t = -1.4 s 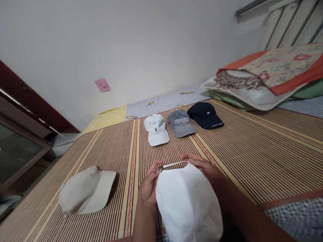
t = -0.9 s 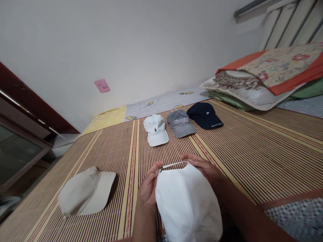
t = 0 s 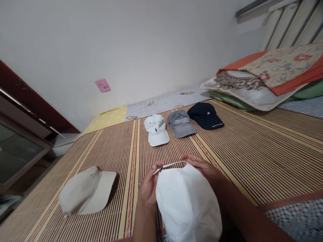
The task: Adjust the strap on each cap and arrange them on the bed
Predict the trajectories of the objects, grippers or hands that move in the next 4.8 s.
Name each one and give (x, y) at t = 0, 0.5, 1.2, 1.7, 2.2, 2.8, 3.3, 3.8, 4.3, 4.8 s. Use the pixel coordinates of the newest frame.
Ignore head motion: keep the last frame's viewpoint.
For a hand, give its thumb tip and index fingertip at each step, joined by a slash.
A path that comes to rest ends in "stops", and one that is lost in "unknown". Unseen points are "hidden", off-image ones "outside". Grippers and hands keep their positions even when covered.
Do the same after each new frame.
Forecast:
white CK baseball cap: (188, 203) (188, 203) (187, 203) (195, 209) (195, 209) (194, 209) (183, 200) (183, 185) (183, 180) (179, 179)
left hand: (157, 165)/(162, 164) (158, 166)/(162, 164) (159, 167)/(162, 163) (170, 170)/(173, 163) (170, 169)/(172, 161) (167, 170)/(170, 164) (144, 162)/(150, 149) (151, 157)/(154, 147) (147, 157)/(153, 164) (145, 156)/(148, 162)
right hand: (185, 160)/(182, 158) (185, 160)/(181, 158) (184, 161)/(181, 159) (176, 167)/(170, 167) (174, 169)/(172, 171) (178, 165)/(175, 169) (187, 155)/(179, 153) (193, 144)/(188, 140) (192, 138)/(187, 135) (190, 140)/(182, 139)

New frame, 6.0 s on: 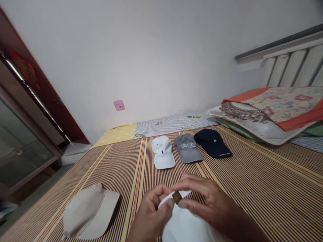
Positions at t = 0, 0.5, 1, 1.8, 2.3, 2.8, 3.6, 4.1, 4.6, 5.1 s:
white CK baseball cap: (187, 223) outside hidden hidden hidden hidden hidden hidden hidden hidden
left hand: (175, 197)/(172, 203) (171, 217)/(167, 219) outside unknown
right hand: (179, 204)/(168, 190) (174, 223)/(162, 210) outside unknown

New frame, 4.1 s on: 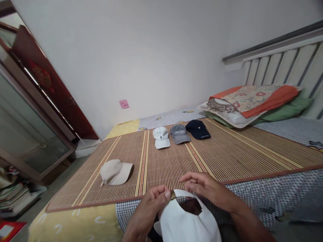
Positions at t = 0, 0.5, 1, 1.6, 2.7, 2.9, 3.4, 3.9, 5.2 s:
left hand: (171, 191)/(168, 202) (161, 186)/(162, 194) (163, 190)/(162, 200) (164, 195)/(166, 204) (176, 198)/(168, 193) (175, 197)/(167, 193) (175, 199)/(167, 193) (176, 200)/(168, 195) (163, 194)/(167, 184)
right hand: (185, 186)/(180, 184) (195, 197)/(189, 199) (195, 186)/(195, 194) (202, 206)/(182, 190) (184, 202)/(181, 198) (182, 201)/(179, 197) (177, 200)/(175, 195) (177, 201)/(176, 197) (199, 192)/(187, 185)

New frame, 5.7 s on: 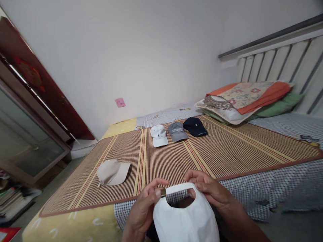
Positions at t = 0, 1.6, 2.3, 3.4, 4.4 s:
white CK baseball cap: (185, 218) (189, 223) (188, 219) (187, 213) (186, 211)
left hand: (162, 190)/(166, 183) (173, 197)/(174, 191) (168, 190)/(165, 199) (160, 193)/(165, 191) (156, 192)/(160, 189)
right hand: (197, 185)/(186, 181) (174, 201)/(181, 203) (185, 184)/(186, 195) (204, 188)/(191, 188) (202, 182)/(192, 179)

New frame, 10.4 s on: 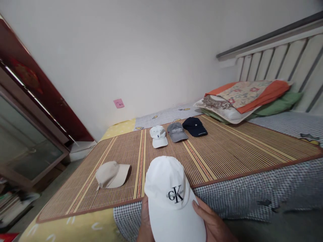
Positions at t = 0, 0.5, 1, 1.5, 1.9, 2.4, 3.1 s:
white CK baseball cap: (172, 199) (176, 196) (175, 197) (184, 201) (186, 201) (186, 202) (174, 198)
right hand: (193, 199)/(183, 190) (195, 196)/(186, 186) (194, 197)/(186, 187) (197, 186)/(184, 183) (200, 180)/(183, 180) (201, 177)/(182, 180) (197, 206)/(186, 200)

